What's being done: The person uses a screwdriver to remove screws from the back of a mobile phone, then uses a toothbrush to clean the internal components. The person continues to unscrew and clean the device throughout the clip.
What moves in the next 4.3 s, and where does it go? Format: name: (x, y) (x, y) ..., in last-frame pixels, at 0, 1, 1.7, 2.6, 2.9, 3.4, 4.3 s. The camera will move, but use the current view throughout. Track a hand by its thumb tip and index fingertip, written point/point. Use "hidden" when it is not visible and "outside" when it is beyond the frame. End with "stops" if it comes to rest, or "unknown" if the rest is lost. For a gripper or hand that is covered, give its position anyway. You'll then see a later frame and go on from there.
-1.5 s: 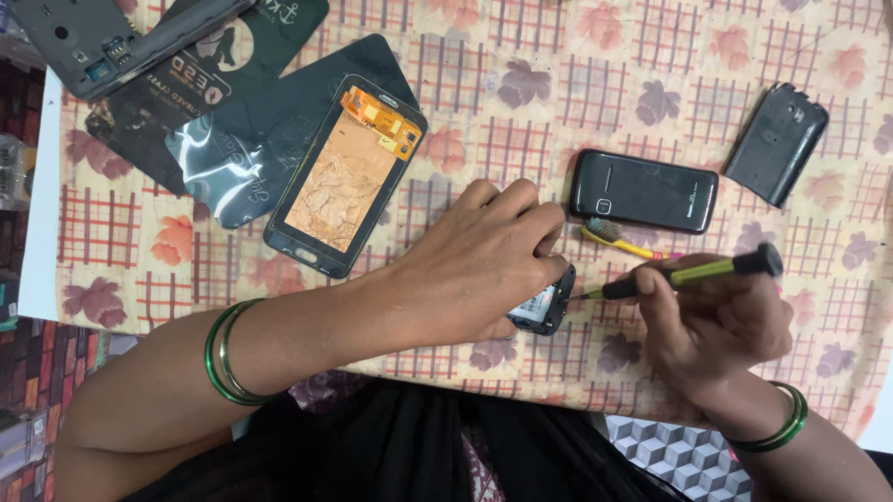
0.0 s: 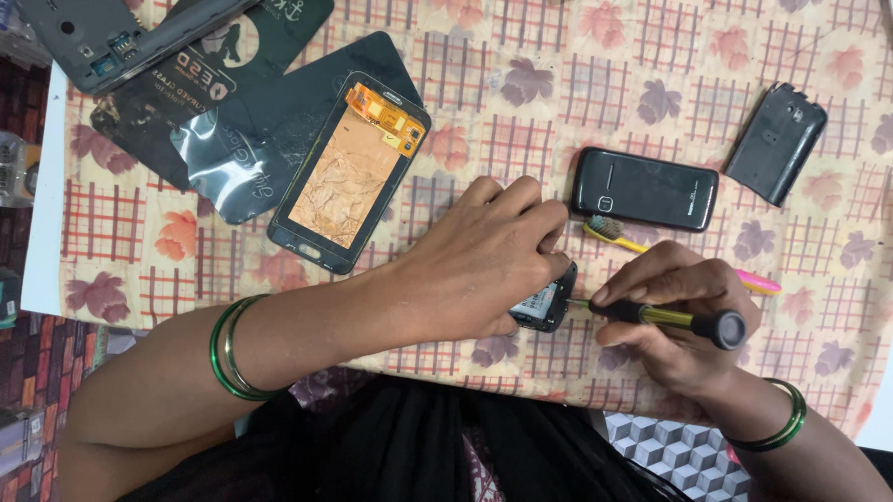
green and black screwdriver: (656, 317) (640, 308) (628, 299) (625, 282) (630, 301) (630, 301) (638, 302)
black phone inner housing with white label: (540, 298) (447, 251) stops
left hand: (499, 327)/(542, 275) (636, 363)/(651, 301) (635, 326)/(646, 289) (619, 307)/(639, 273) (620, 333)/(647, 295) stops
right hand: (615, 336)/(647, 291) (603, 338)/(635, 298) (617, 305)/(622, 290) (610, 291)/(599, 274) (614, 307)/(620, 297) (601, 304)/(627, 289) (623, 311)/(620, 293)

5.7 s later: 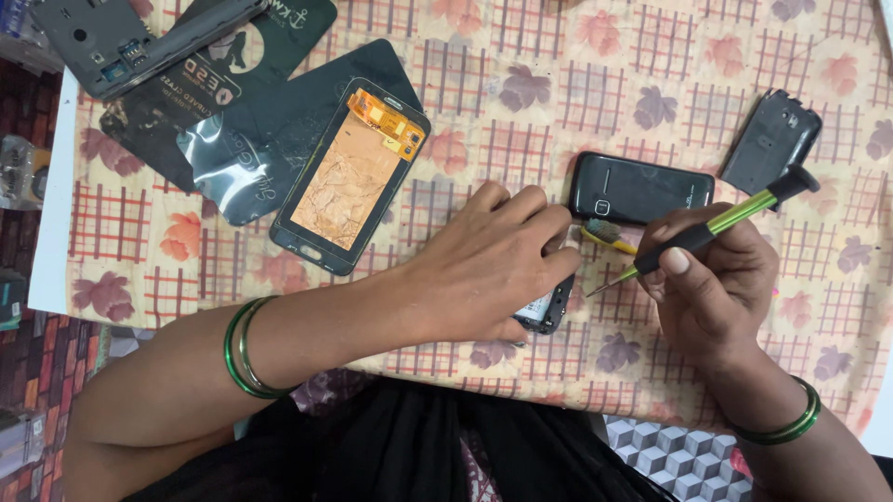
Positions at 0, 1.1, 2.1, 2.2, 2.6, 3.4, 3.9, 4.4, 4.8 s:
green and black screwdriver: (702, 233) (722, 246) (718, 251) (706, 252) (672, 255) (658, 253) (676, 251) (699, 247) (677, 245)
black phone inner housing with white label: (541, 304) (545, 300) (514, 267) (512, 268) (510, 272) (502, 274) (509, 277) (520, 286) (521, 292)
phone body with blue circuit board: (537, 326) (532, 325) (513, 307) (513, 307) (513, 307) (513, 307) (513, 307) (516, 312) (517, 313)
left hand: (509, 331)/(555, 261) (507, 335)/(565, 246) (471, 309)/(531, 226) (469, 308)/(531, 226) (463, 307)/(531, 236) (458, 307)/(524, 236) (469, 315)/(528, 237) (483, 327)/(538, 250) (540, 296)/(552, 246)
right hand: (670, 253)/(665, 242) (689, 246)/(689, 240) (681, 245)/(685, 245) (670, 251)/(671, 250) (639, 260)/(639, 249) (626, 262)/(624, 250) (648, 255)/(646, 242) (669, 251)/(669, 246) (653, 253)/(651, 235)

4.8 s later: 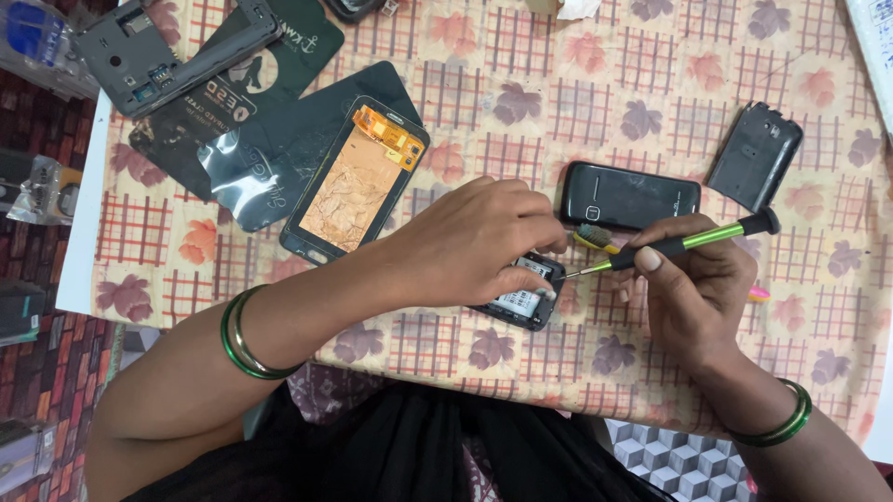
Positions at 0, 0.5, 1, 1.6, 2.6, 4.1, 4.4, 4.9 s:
green and black screwdriver: (670, 248) (671, 244) (700, 238) (688, 283) (665, 276) (713, 255) (728, 256) (737, 259)
black phone inner housing with white label: (520, 294) (522, 300) (520, 295) (515, 293) (520, 297) (531, 285) (546, 284) (546, 260)
phone body with blue circuit board: (519, 318) (520, 318) (519, 316) (515, 315) (519, 316) (529, 316) (539, 315) (523, 300)
left hand: (539, 299)/(550, 251) (552, 276)/(564, 261) (549, 275)/(545, 263) (545, 242)/(552, 240) (548, 239)/(550, 258) (490, 321)/(527, 245) (509, 324)/(547, 240) (508, 303)/(546, 222)
right hand: (647, 256)/(645, 240) (650, 252)/(646, 241) (669, 238)/(671, 234) (659, 279)/(670, 264) (633, 270)/(642, 252) (690, 250)/(691, 243) (697, 251)/(699, 242) (709, 253)/(717, 235)

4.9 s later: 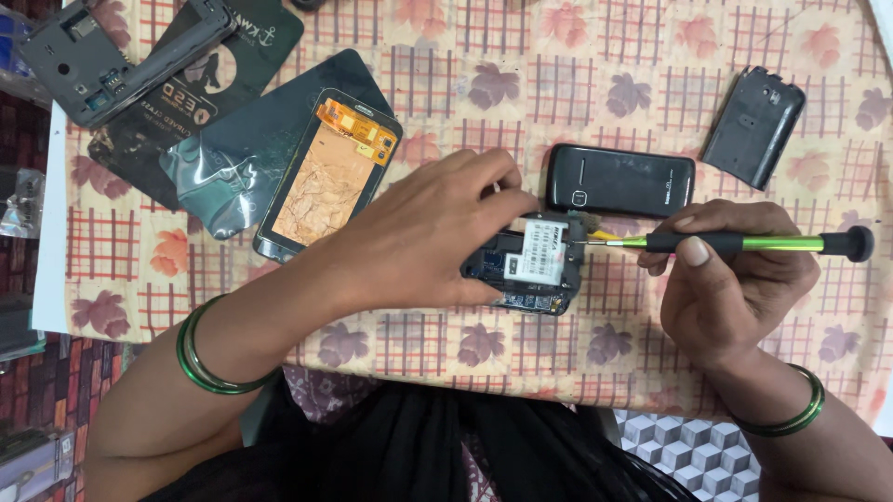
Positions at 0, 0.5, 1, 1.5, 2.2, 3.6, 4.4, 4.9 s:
green and black screwdriver: (723, 244) (729, 247) (732, 283) (679, 320) (661, 328) (663, 334) (660, 331) (663, 323)
black phone inner housing with white label: (525, 252) (507, 224) (502, 206) (497, 239) (499, 241) stops
left hand: (487, 300)/(522, 213) (481, 270)/(501, 191) (478, 250)/(494, 174) (467, 291)/(492, 201) (467, 290)/(495, 205) (468, 289)/(495, 207) (469, 302)/(499, 213) (470, 301)/(498, 211)
right hand: (693, 239)/(701, 219) (700, 242)/(706, 224) (714, 288)/(708, 278) (652, 325)/(648, 307) (630, 329)/(630, 314) (631, 331)/(631, 315) (626, 329)/(625, 310) (634, 329)/(628, 305)

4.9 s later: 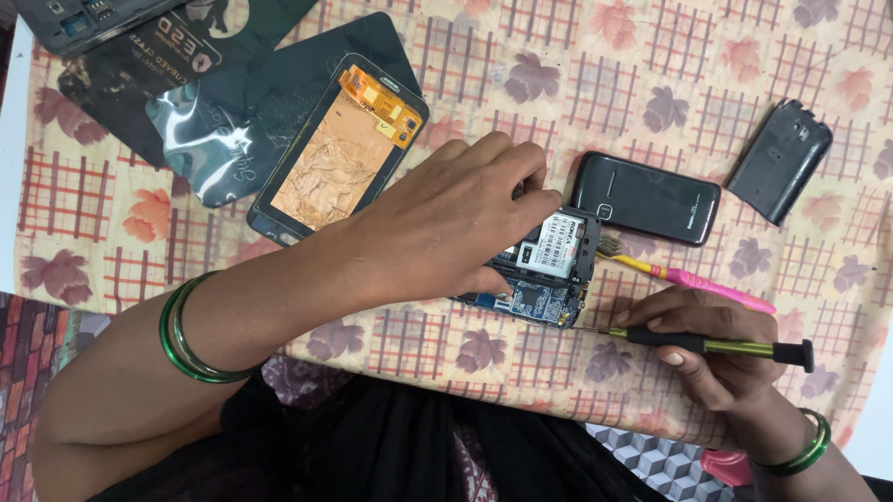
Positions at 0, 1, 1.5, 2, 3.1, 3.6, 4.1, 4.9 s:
green and black screwdriver: (695, 343) (672, 400) (672, 400) (672, 401) (697, 331) (694, 317) (692, 304) (698, 302)
black phone inner housing with white label: (541, 244) (539, 246) (541, 247) (540, 247) (540, 247) (543, 247) (544, 242) (517, 221)
left hand: (496, 298)/(542, 207) (492, 299)/(540, 208) (496, 299)/(540, 211) (497, 299)/(541, 211) (494, 301)/(543, 209) (496, 298)/(542, 210) (500, 298)/(542, 206) (548, 295)/(555, 298)
right hand: (664, 345)/(657, 320) (624, 388)/(636, 363) (633, 381)/(638, 358) (636, 378)/(634, 360) (666, 338)/(655, 315) (673, 321)/(662, 302) (674, 308)/(663, 289) (690, 310)/(675, 293)

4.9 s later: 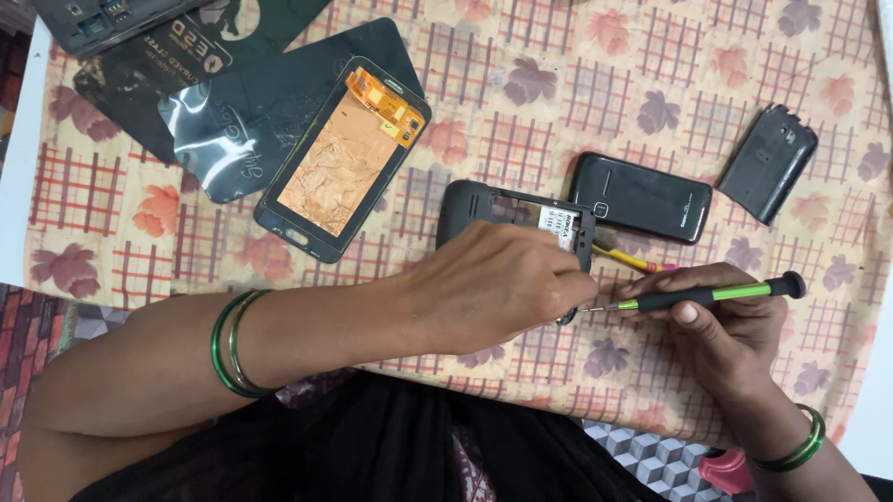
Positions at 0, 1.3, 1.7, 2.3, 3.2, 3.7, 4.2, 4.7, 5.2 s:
green and black screwdriver: (691, 297) (668, 286) (665, 285) (666, 284) (665, 275) stops
right hand: (683, 305)/(668, 289) (655, 294)/(641, 279) (652, 291)/(640, 275) (655, 287)/(643, 275) (656, 278)/(640, 268) stops

